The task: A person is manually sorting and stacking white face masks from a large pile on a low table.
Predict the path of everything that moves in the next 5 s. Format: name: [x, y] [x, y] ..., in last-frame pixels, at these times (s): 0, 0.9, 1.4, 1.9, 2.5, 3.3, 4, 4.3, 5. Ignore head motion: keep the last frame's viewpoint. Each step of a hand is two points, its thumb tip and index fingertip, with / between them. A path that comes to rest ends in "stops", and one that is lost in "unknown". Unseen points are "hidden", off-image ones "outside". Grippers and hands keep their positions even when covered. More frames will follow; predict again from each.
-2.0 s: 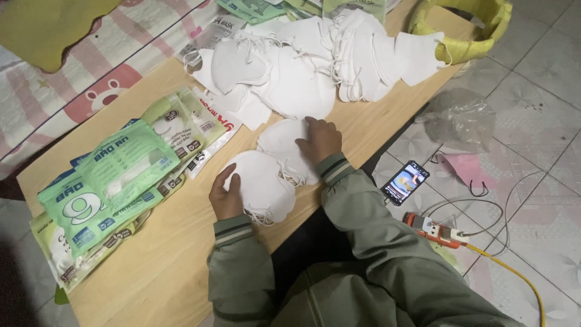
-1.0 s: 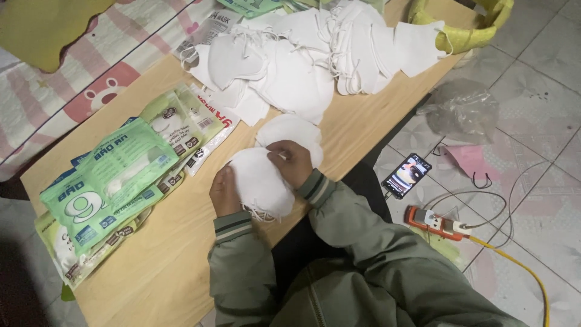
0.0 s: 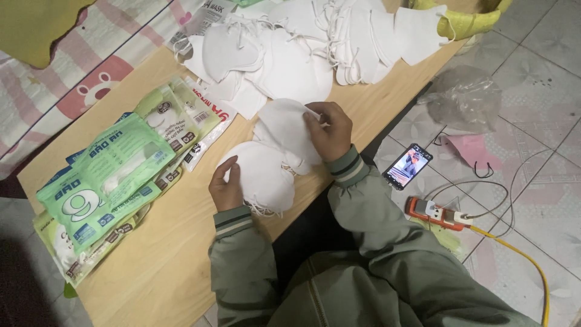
white face mask: [291, 128] [256, 169] [259, 170] hidden hidden hidden hidden hidden hidden
white face mask: hidden [282, 127] [293, 119] [262, 150] [249, 148] [257, 170] [258, 169] hidden hidden
white face mask: hidden hidden hidden [307, 122] [307, 122] [307, 122] [293, 125] [281, 140] [250, 169]
left hand: [234, 165]/[232, 158] [237, 162]/[215, 148] [235, 162]/[233, 156] [226, 154]/[243, 151] [211, 157]/[235, 144] [233, 162]/[226, 156] [227, 170]/[225, 161] stops
right hand: [307, 113]/[308, 108] [298, 129]/[306, 108] [306, 112]/[304, 105] [273, 140]/[273, 134] [279, 133]/[274, 127] [298, 124]/[302, 109] [302, 121]/[303, 109] [296, 130]/[304, 104] [293, 125]/[303, 104]

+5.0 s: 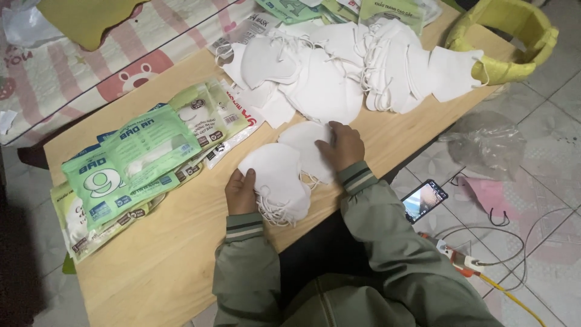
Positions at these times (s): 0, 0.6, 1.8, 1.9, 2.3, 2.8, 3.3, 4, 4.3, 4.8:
white face mask: [306, 145] [314, 137] [276, 175] [275, 175] [276, 177] hidden hidden hidden hidden hidden
white face mask: hidden hidden [304, 146] [304, 145] [305, 137] [271, 169] [278, 176] [281, 176] [282, 177] [283, 182]
white face mask: hidden hidden hidden hidden hidden [305, 144] [305, 144] [306, 145] [313, 131] [300, 138]
left hand: [249, 172]/[247, 164] [254, 173]/[249, 163] [253, 172]/[245, 161] [253, 173]/[243, 161] [256, 175]/[242, 158] [232, 170]/[247, 166] [250, 173]/[232, 156] [255, 175]/[251, 164] stops
right hand: [319, 142]/[331, 124] [332, 129]/[338, 118] [315, 153]/[325, 133] [315, 152]/[321, 138] [322, 141]/[323, 131] [292, 165]/[290, 158] [317, 156]/[327, 139] [321, 151]/[322, 142] [332, 139]/[334, 131] [323, 146]/[329, 137]

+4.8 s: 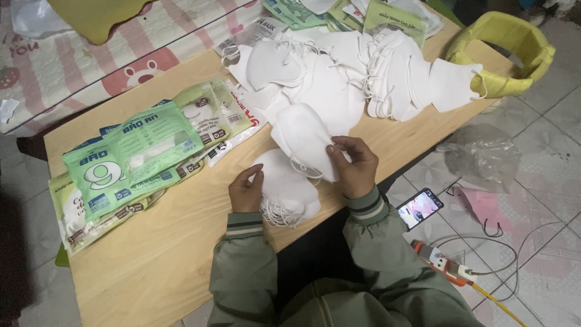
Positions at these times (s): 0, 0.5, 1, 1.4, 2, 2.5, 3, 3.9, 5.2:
stack of white face masks: [286, 190] [285, 190] [287, 189] [285, 198] [278, 186] [276, 182] [277, 185] [285, 186] [283, 188]
white face mask: [306, 139] [281, 173] [285, 176] hidden hidden hidden hidden hidden hidden
white face mask: hidden [309, 146] [308, 145] [305, 161] [274, 175] [272, 173] hidden hidden hidden
white face mask: hidden hidden hidden hidden [308, 153] [312, 143] [272, 170] [281, 175] [280, 178]
small bunch of white face masks: hidden hidden hidden hidden hidden [336, 100] [336, 100] [321, 81] [334, 88]
left hand: [259, 171]/[258, 163] [251, 172]/[255, 167] [254, 171]/[258, 166] [252, 171]/[255, 164] [240, 170]/[239, 161] [234, 172]/[235, 163] [245, 171]/[245, 162] [257, 174]/[253, 168] [255, 176]/[253, 170]
right hand: [327, 149]/[333, 141] [298, 170]/[303, 161] [313, 159]/[315, 151] [333, 140]/[334, 135] [319, 156]/[325, 145] [329, 156]/[330, 145] [292, 168]/[293, 156] [319, 102]/[318, 82] [355, 90]/[349, 72]

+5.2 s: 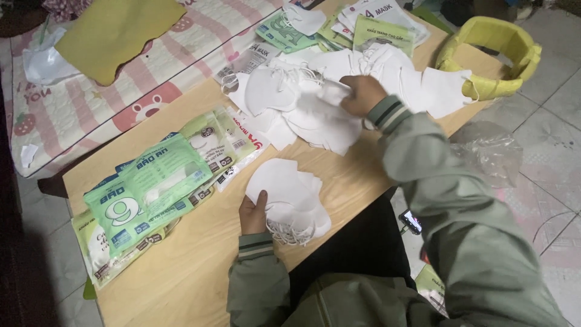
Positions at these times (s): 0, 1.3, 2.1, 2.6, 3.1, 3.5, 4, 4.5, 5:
stack of white face masks: [289, 201] [293, 199] [290, 198] [295, 193] [297, 191] [296, 185] [294, 189] [301, 190] [293, 195]
small bunch of white face masks: [327, 102] [333, 134] [337, 126] stops
white face mask: hidden hidden [341, 128] [337, 120] [340, 120] [303, 173] [301, 175] [303, 180] [292, 183]
left hand: [261, 192]/[259, 186] [273, 193]/[268, 182] [260, 188]/[266, 186] [267, 187]/[262, 186] [266, 187]/[263, 178] [262, 186]/[269, 189] [258, 190]/[267, 196] [262, 189]/[269, 189] [260, 189]/[267, 185]
right hand: [346, 102]/[339, 85] [349, 120]/[355, 115] [282, 197]/[280, 177] [328, 136]/[346, 113] [330, 139]/[329, 128] [289, 203]/[287, 198] [296, 196]/[298, 196] [287, 212]/[298, 221] [294, 214]/[292, 184]

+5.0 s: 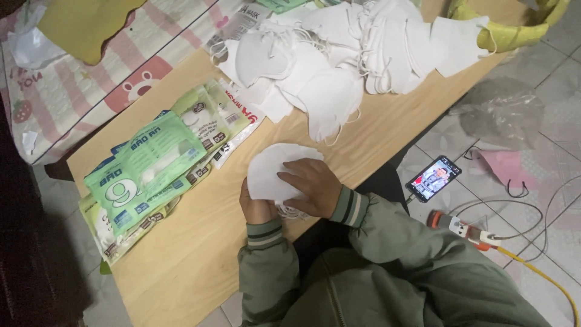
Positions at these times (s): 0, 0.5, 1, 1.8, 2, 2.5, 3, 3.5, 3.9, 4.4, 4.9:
white face mask: hidden hidden hidden [324, 105] [325, 106] [322, 107] [301, 138] [284, 171] [285, 172] stops
white face mask: hidden hidden hidden hidden hidden hidden [334, 107] [334, 107] [329, 109] [333, 107] [308, 123]
left hand: [250, 177]/[258, 172] [252, 178]/[260, 172] [250, 180]/[259, 174] [259, 181]/[259, 172] [260, 181]/[258, 171] [264, 184]/[255, 170] [266, 179]/[263, 169] stops
right hand: [283, 203]/[277, 173] [289, 187]/[286, 179] [288, 184]/[286, 180] [329, 115]/[349, 85] [336, 111]/[347, 87] [337, 107]/[350, 84] [309, 145]/[309, 139] [302, 157]/[302, 151] [333, 122]/[355, 100] [340, 117]/[363, 96] [323, 132]/[323, 124]

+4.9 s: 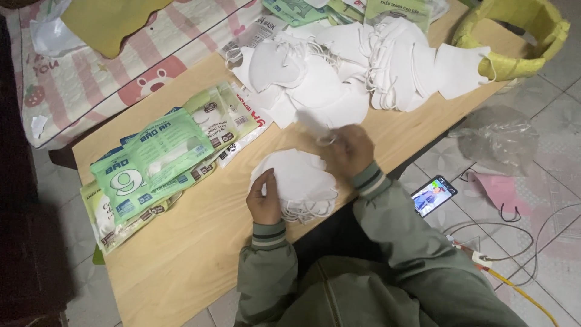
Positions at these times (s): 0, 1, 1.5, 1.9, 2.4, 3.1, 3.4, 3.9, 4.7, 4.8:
stack of white face masks: [295, 185] [285, 171] [322, 98] [317, 119] [321, 134] [320, 117] stops
white face mask: [318, 127] [223, 189] [263, 179] [276, 165] [278, 164] [282, 162] [282, 164] hidden hidden hidden
white face mask: hidden hidden hidden hidden [334, 128] [334, 110] [321, 134] [287, 156] stops
left hand: [269, 177]/[271, 170] [193, 198]/[186, 187] [240, 176]/[235, 171] [256, 159]/[253, 153] [260, 156]/[258, 149] [265, 155]/[263, 148] [266, 155]/[264, 147] [253, 149]/[263, 145] [278, 157]/[270, 149] [278, 157]/[270, 149]
right hand: [331, 138]/[331, 130] [305, 197]/[283, 169] [342, 131]/[337, 100] [336, 157]/[335, 115] [332, 132]/[352, 102] [323, 122]/[350, 87] [334, 119]/[339, 114] [311, 143]/[313, 140] [341, 128]/[367, 103] [342, 130]/[365, 102]

